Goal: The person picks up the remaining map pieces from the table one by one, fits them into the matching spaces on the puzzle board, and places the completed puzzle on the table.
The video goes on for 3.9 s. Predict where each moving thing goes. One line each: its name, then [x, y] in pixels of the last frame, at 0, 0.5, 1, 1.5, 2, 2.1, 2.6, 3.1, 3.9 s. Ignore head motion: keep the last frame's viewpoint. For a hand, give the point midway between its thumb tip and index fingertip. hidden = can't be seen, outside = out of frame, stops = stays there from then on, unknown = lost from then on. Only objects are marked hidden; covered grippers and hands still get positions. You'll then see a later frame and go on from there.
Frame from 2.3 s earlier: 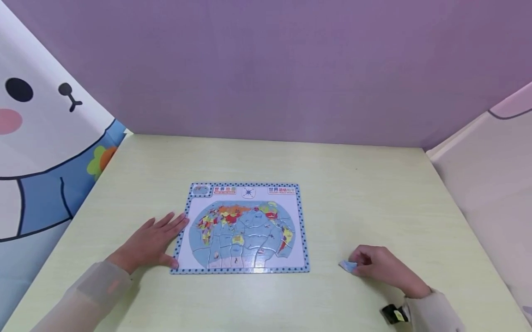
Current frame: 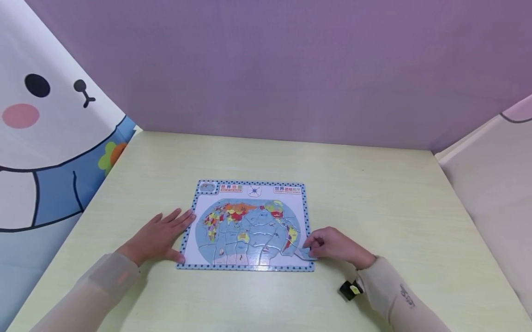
light blue map puzzle piece: [306, 254] [295, 254] [288, 256] [282, 259] stops
right hand: [304, 252] [294, 253] [286, 255] [281, 258] [278, 258] [278, 259] [278, 259] [277, 260] [277, 254]

